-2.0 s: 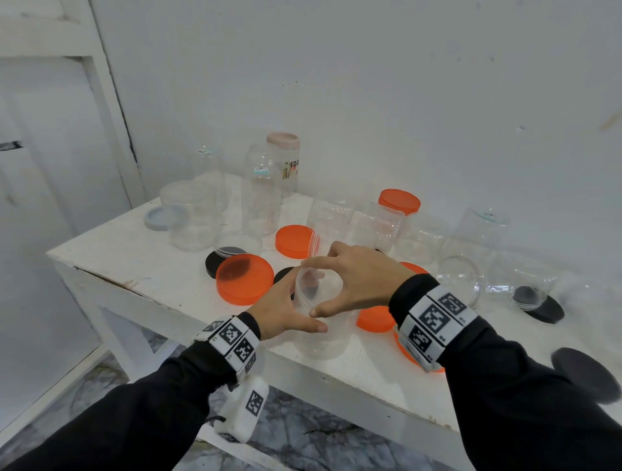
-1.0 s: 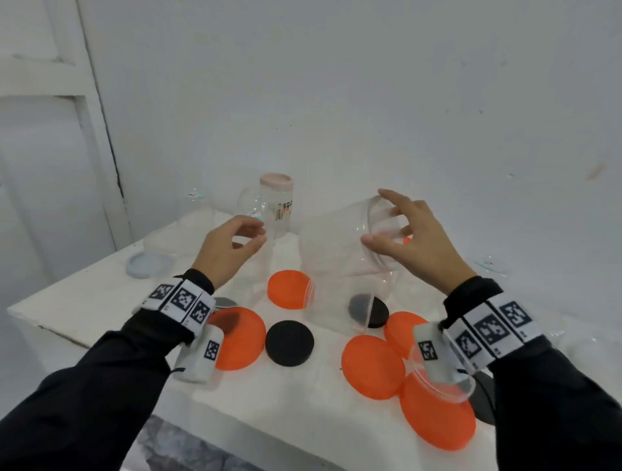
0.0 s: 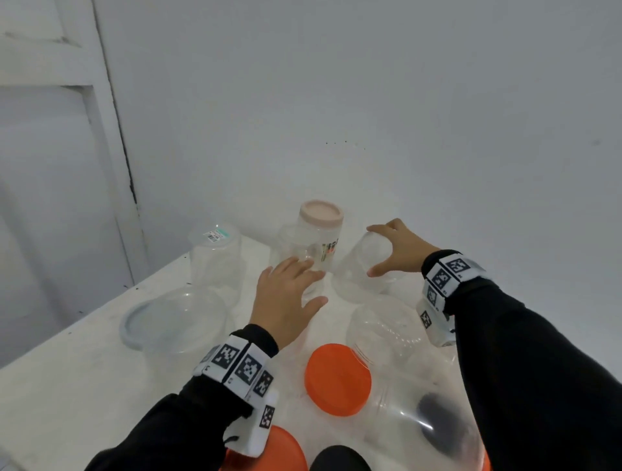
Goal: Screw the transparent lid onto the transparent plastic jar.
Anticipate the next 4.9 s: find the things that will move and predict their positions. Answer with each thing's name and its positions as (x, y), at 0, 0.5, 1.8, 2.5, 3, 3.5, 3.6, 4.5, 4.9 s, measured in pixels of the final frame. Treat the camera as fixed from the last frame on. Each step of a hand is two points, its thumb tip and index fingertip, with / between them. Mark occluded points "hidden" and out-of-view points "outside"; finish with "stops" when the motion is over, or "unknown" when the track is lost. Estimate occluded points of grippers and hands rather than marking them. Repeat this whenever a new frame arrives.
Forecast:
transparent lid: (374, 251) (356, 254) (364, 252) stops
transparent plastic jar: (426, 420) (426, 420) (426, 420) (429, 417) outside outside outside outside outside
left hand: (325, 292)/(323, 267) (326, 292)/(327, 265) (323, 294)/(321, 268) (332, 297)/(325, 259) outside/(530, 456) outside outside outside/(395, 424) outside
right hand: (366, 272)/(368, 227) (351, 269)/(348, 237) (396, 431)/(380, 352) (416, 462)/(416, 343) outside outside outside outside outside

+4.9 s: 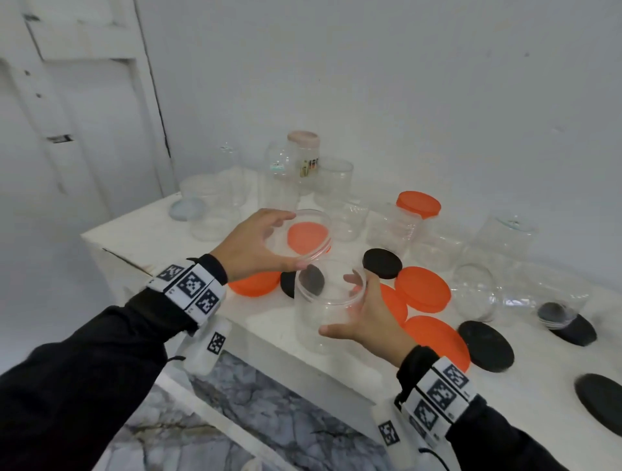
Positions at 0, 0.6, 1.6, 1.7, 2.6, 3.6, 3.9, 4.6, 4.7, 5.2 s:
transparent plastic jar: (328, 307) (332, 308) (328, 309) (327, 308) (330, 308) (327, 310) (327, 309) (327, 307) (335, 288) (386, 192)
transparent lid: (303, 236) (339, 274) (327, 277) (326, 276) (329, 279) (325, 278) (326, 279) (333, 272) (348, 253) (415, 188)
left hand: (305, 265)/(301, 214) (336, 305)/(340, 249) (338, 315)/(325, 255) (338, 313)/(325, 256) (340, 313)/(324, 254) (341, 313)/(327, 256) (345, 312)/(329, 256) (334, 314)/(329, 252) (324, 297)/(324, 243) (303, 183)/(288, 154)
right hand: (320, 329)/(352, 270) (323, 328)/(348, 274) (336, 300)/(299, 251) (336, 301)/(298, 257) (338, 307)/(300, 261) (319, 302)/(294, 261) (312, 298)/(302, 252) (315, 286)/(310, 244) (328, 269)/(327, 226) (386, 200)/(424, 160)

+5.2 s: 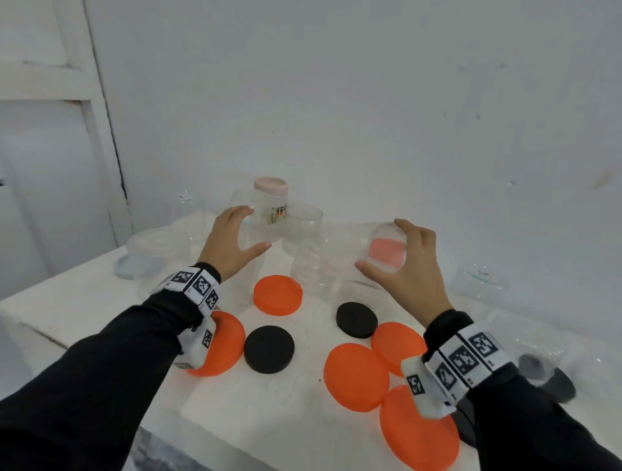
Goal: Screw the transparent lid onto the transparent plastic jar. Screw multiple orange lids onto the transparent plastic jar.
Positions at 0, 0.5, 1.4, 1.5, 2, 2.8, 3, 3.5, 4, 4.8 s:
transparent plastic jar: (358, 253) (356, 226) (337, 238) stops
transparent lid: (387, 250) (372, 215) (336, 220) (336, 221) (339, 220) stops
short transparent plastic jar: (316, 269) (316, 269) (316, 269) (316, 269) (316, 269) (316, 269) (312, 267) (307, 260) (316, 288) (308, 356)
orange lid: (216, 343) (216, 343) (216, 343) (216, 343) (216, 343) (216, 343) (216, 343) (216, 343) (216, 343) (205, 357)
left hand: (268, 241)/(251, 209) (265, 232)/(262, 208) (253, 240)/(257, 221) (253, 240)/(257, 221) (254, 241)/(258, 222) (254, 232)/(258, 216) (255, 232)/(258, 215) (261, 230)/(260, 210) (261, 254)/(268, 247) (209, 392)/(245, 321)
right hand: (358, 264)/(393, 219) (348, 225)/(375, 193) (322, 234)/(329, 207) (322, 234)/(329, 209) (324, 227)/(329, 215) (299, 271)/(296, 233) (302, 277)/(296, 238) (306, 274)/(304, 231) (304, 308)/(322, 260) (303, 384)/(326, 325)

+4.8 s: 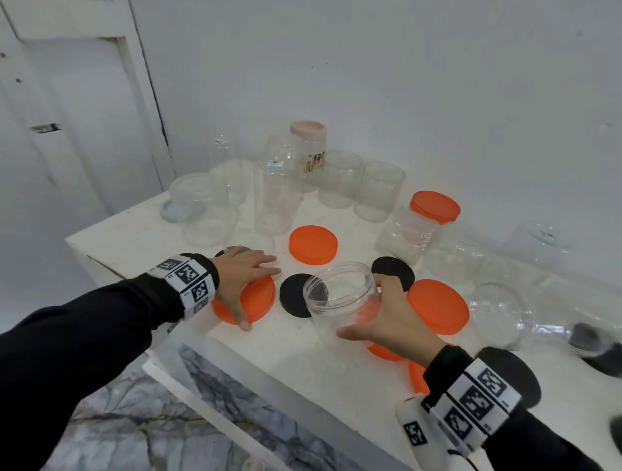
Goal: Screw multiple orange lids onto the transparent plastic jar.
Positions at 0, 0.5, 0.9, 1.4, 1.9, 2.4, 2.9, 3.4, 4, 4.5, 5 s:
short transparent plastic jar: (342, 305) (332, 315) (328, 315) (334, 321) (339, 320) (332, 320) stops
orange lid: (245, 297) (252, 293) (268, 255) (333, 293) (345, 296) (335, 293) stops
left hand: (248, 328)/(281, 267) (254, 329)/(279, 259) (278, 294)/(274, 220) (340, 335)/(346, 267) (347, 338)/(357, 270) (333, 340)/(331, 268) (329, 337)/(329, 270) stops
right hand: (336, 329)/(362, 277) (327, 349)/(358, 287) (326, 351)/(348, 294) (326, 351)/(346, 298) (329, 345)/(353, 295) (330, 322)/(332, 253) (345, 324)/(298, 273) (299, 303)/(336, 278) (300, 306)/(333, 274) (301, 304)/(328, 271) (303, 305)/(324, 266)

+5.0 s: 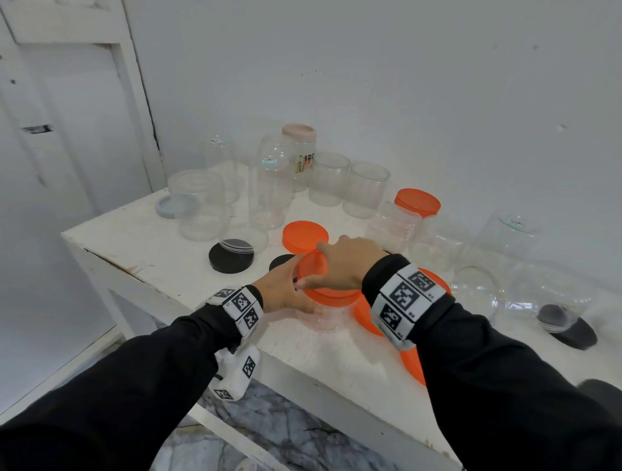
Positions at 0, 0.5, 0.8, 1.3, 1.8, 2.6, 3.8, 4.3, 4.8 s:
short transparent plastic jar: (328, 308) (326, 307) (327, 308) (326, 308) (327, 307) (328, 309) (487, 194) (510, 186) (502, 168)
orange lid: (328, 279) (329, 278) (329, 279) (328, 279) (328, 278) (329, 279) (525, 190) (546, 167) (530, 157)
left hand: (325, 313)/(318, 258) (326, 313)/(322, 255) (323, 315)/(319, 258) (326, 314)/(319, 256) (326, 313)/(323, 255) (329, 314)/(321, 257) (400, 246)/(402, 206) (422, 239)/(418, 208) (416, 238)/(418, 211)
right hand: (299, 284)/(317, 251) (312, 301)/(309, 254) (302, 289)/(319, 253) (301, 290)/(312, 249) (306, 292)/(314, 249) (300, 288)/(302, 250) (501, 190)/(539, 149) (526, 170)/(560, 135) (515, 156)/(533, 133)

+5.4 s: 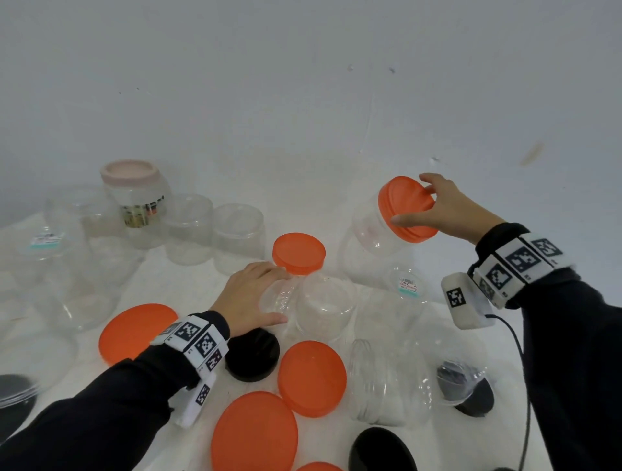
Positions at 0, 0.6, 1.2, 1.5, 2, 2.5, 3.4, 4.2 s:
short transparent plastic jar: (381, 222) (368, 259) (361, 282) (350, 291) stops
orange lid: (407, 209) (390, 242) (374, 262) (358, 264) stops
short transparent plastic jar: (389, 384) (389, 384) (389, 384) (389, 384) (389, 384) (389, 384) (383, 376) (232, 445)
orange lid: (255, 435) (255, 435) (255, 435) (255, 435) (255, 435) (255, 435) (265, 428) (168, 362)
left hand: (289, 319)/(293, 276) (288, 318)/(293, 276) (290, 318)/(293, 277) (290, 318)/(293, 277) (291, 317)/(295, 276) (294, 315)/(298, 272) outside/(288, 401) (128, 451)/(163, 342)
right hand: (392, 218)/(419, 175) (378, 257)/(384, 224) (366, 275)/(369, 246) (371, 269)/(371, 247) (385, 241)/(386, 231) (397, 266)/(394, 238) (371, 422)/(377, 337) outside/(263, 418)

